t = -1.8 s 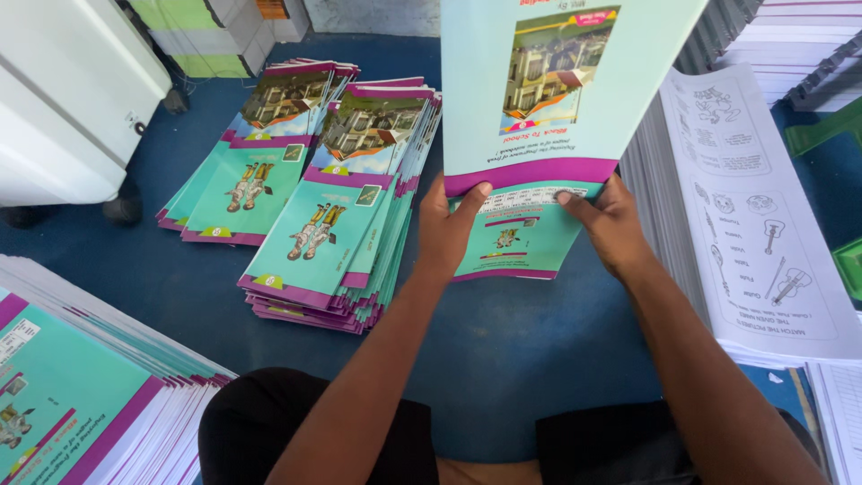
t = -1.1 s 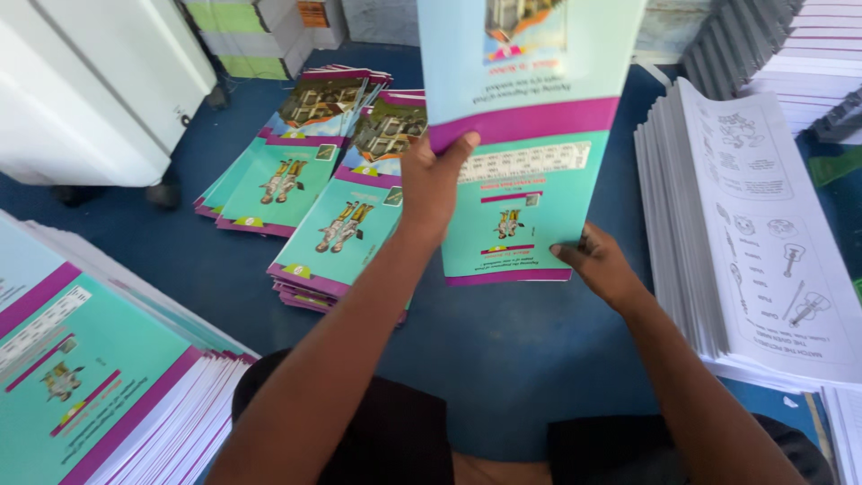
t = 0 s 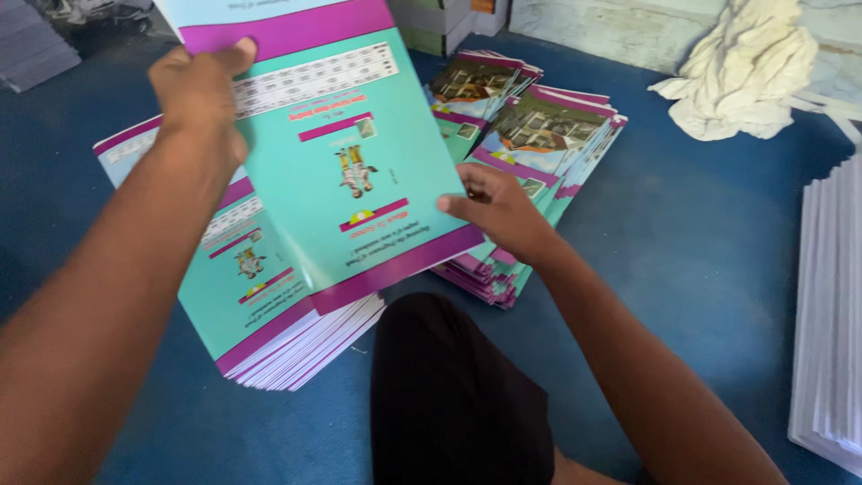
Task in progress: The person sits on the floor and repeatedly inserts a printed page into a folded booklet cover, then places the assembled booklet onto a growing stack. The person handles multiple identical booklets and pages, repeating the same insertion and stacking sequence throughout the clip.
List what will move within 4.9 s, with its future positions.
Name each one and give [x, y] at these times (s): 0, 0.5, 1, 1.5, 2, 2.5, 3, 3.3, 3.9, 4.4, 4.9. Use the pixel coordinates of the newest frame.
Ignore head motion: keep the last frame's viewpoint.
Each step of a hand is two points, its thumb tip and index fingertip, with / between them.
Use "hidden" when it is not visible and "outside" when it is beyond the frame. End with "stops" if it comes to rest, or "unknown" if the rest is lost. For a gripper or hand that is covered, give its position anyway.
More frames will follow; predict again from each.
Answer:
teal and purple assembled booklet: [287, 35] [154, 116] [171, 171] [172, 185] [175, 184] [186, 187] [363, 223] stops
left hand: [247, 41]/[237, 38] [143, 131]/[112, 132] [161, 192]/[137, 196] [172, 213]/[140, 222] [170, 219]/[135, 224] [173, 220]/[151, 222] [205, 193]/[148, 156] [309, 142]/[284, 106] [505, 197]/[502, 171] [529, 237]/[513, 210] [529, 240]/[513, 221]
right hand: [441, 202]/[434, 185] [321, 229]/[324, 221] [307, 251]/[317, 243] [305, 255]/[312, 236] [305, 255]/[315, 231] [304, 256]/[318, 236] [354, 198]/[359, 193] [440, 192]/[440, 186] [590, 266]/[597, 247] [670, 327]/[677, 305] [696, 338]/[705, 317]

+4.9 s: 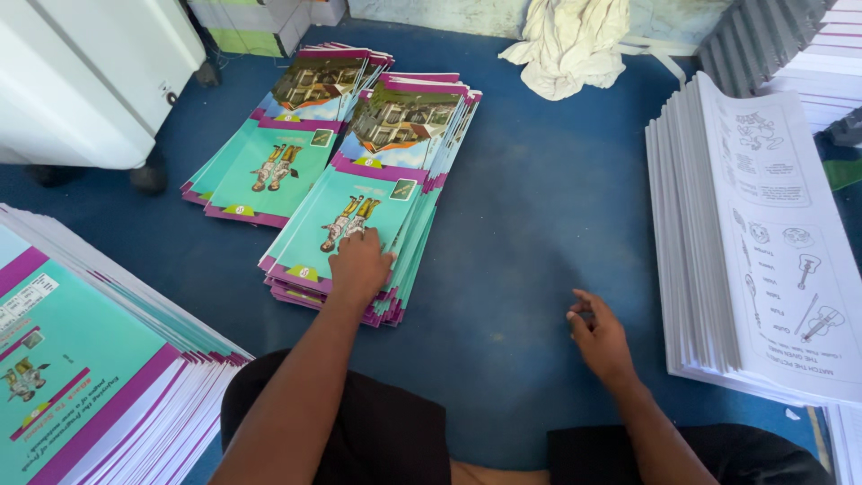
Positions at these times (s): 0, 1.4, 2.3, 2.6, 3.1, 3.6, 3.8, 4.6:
teal and purple folded booklet cover: [379, 171] [566, 153] [529, 204] [530, 215] [537, 218] stops
left hand: [394, 256]/[373, 239] [490, 228]/[491, 200] [483, 241]/[488, 234] [484, 261]/[490, 257] [552, 334]/[539, 295] [565, 356]/[566, 323] [566, 347]/[566, 326] [556, 317]/[553, 313]
right hand: [570, 314]/[575, 291] [572, 319]/[571, 303] [583, 303]/[578, 297] [592, 305]/[582, 299] [596, 309]/[591, 297] [595, 310]/[590, 300] [598, 303]/[586, 299] [602, 297]/[586, 299]

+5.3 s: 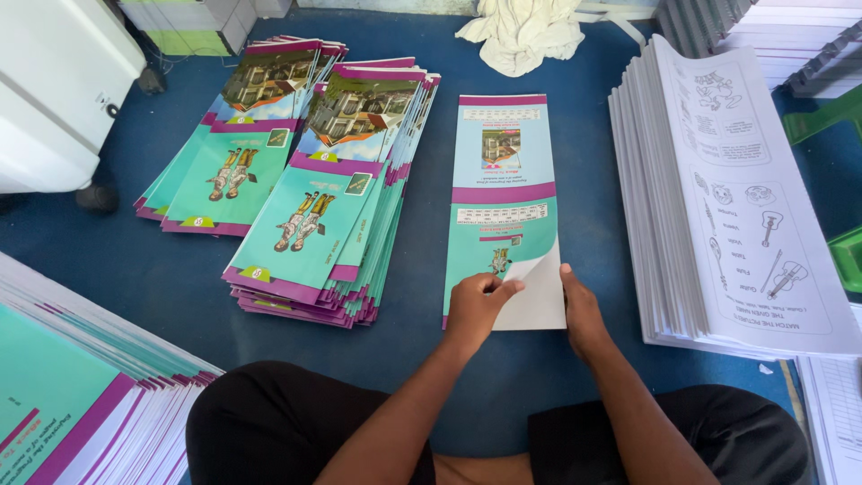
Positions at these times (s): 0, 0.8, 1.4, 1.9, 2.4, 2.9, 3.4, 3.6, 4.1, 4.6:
teal and purple folded booklet cover: [504, 194] [489, 196] [470, 206] [471, 204] [471, 205] [468, 206] [467, 209] [465, 210] [468, 209] [472, 207]
white printed page insert: [739, 183] [739, 183] [739, 183] [739, 183] [739, 183] [739, 183] [739, 183] [739, 183] [725, 186] [722, 191]
left hand: [522, 286]/[507, 299] [420, 245]/[388, 199] [389, 271]/[376, 213] [395, 268]/[367, 232] [379, 263]/[365, 226] [390, 256]/[375, 217] stops
right hand: [565, 267]/[544, 277] [562, 280]/[562, 271] [571, 284]/[581, 266] [573, 285]/[587, 265] [575, 292]/[588, 277] [571, 261]/[581, 239] [656, 209]/[680, 178] [671, 224]/[695, 199] [681, 226]/[692, 215] [697, 227]/[720, 227]

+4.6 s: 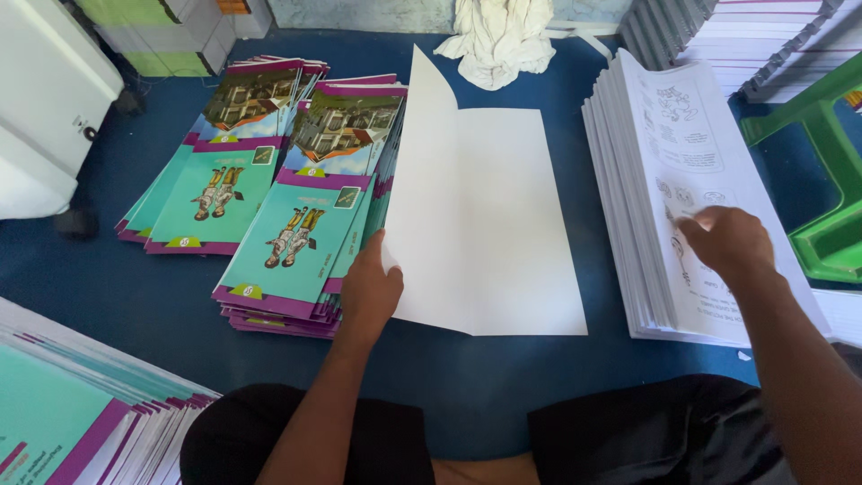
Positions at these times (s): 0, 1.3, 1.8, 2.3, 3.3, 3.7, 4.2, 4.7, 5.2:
teal and purple folded booklet cover: [465, 216] [469, 214] [466, 215] [461, 217] [479, 178] [505, 189] [503, 185] stops
white printed page insert: [698, 189] [681, 184] [682, 183] [653, 168] [533, 197] [543, 338] [534, 338] [535, 332] [533, 331]
left hand: [393, 269]/[377, 230] [397, 269]/[381, 228] [400, 266]/[386, 224] [405, 260]/[394, 222] [443, 243]/[456, 247] [446, 288]/[439, 278] [450, 271]/[442, 255] [448, 267]/[449, 250] [446, 265]/[448, 250]
right hand: [678, 224]/[698, 222] [692, 237]/[726, 249] [716, 227]/[716, 235] [682, 217]/[685, 204] [548, 238]/[547, 228] [539, 231]/[536, 222] [539, 224]/[534, 226] stops

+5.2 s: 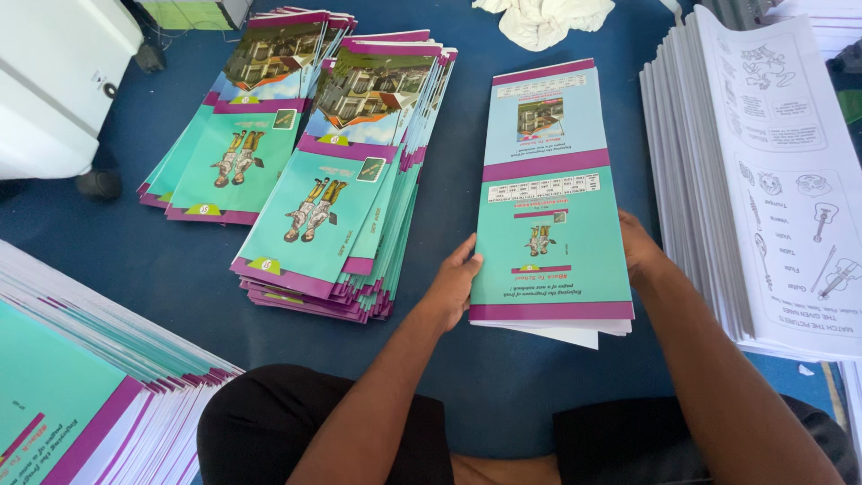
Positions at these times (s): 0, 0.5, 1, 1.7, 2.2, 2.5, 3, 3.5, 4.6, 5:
teal and purple folded booklet cover: [545, 166] [545, 166] [546, 165] [538, 168] [529, 175] [526, 178] [530, 192] [539, 188] [573, 119] [584, 133]
left hand: [479, 253]/[481, 236] [477, 254]/[481, 236] [477, 254]/[481, 237] [484, 258]/[482, 238] [482, 268]/[473, 243] [480, 270]/[472, 246] [484, 275]/[480, 245] [484, 255]/[488, 250] [508, 130]/[511, 113] [514, 144]/[518, 129]
right hand: [584, 208]/[578, 214] [581, 211]/[576, 210] [583, 209]/[579, 210] [577, 217]/[571, 217] [566, 223]/[564, 221] [567, 234]/[574, 223] [564, 237]/[557, 241] [574, 242]/[574, 228] [625, 154]/[634, 122] [626, 155]/[648, 121]

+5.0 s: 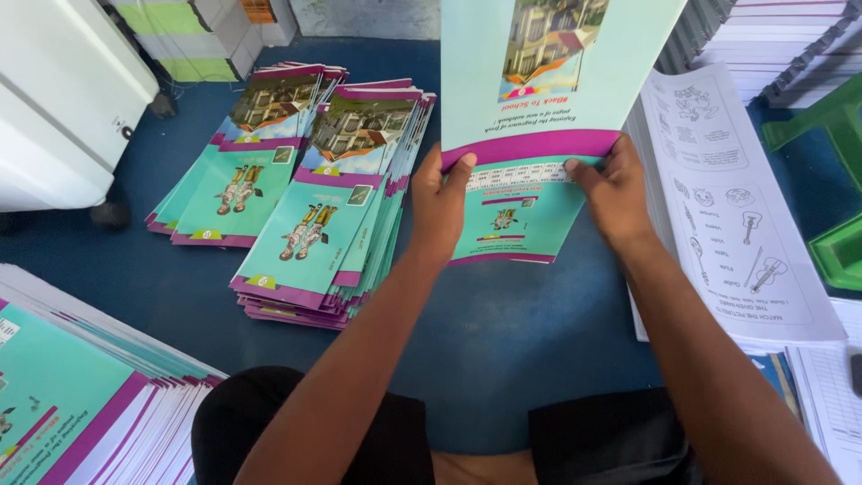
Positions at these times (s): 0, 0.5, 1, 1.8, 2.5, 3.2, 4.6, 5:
teal and purple folded booklet cover: [531, 147] [523, 166] [520, 168] [514, 157] [364, 68] outside outside outside
left hand: [472, 155]/[476, 144] [474, 175]/[474, 164] [471, 172]/[475, 165] [465, 162]/[470, 158] [306, 85]/[311, 76] outside outside outside
right hand: [569, 165]/[585, 137] [558, 184]/[569, 153] [557, 185]/[563, 160] [552, 199]/[554, 178] [467, 218]/[455, 188] [167, 267]/[155, 231] [66, 388]/[70, 365] [73, 382]/[72, 359]

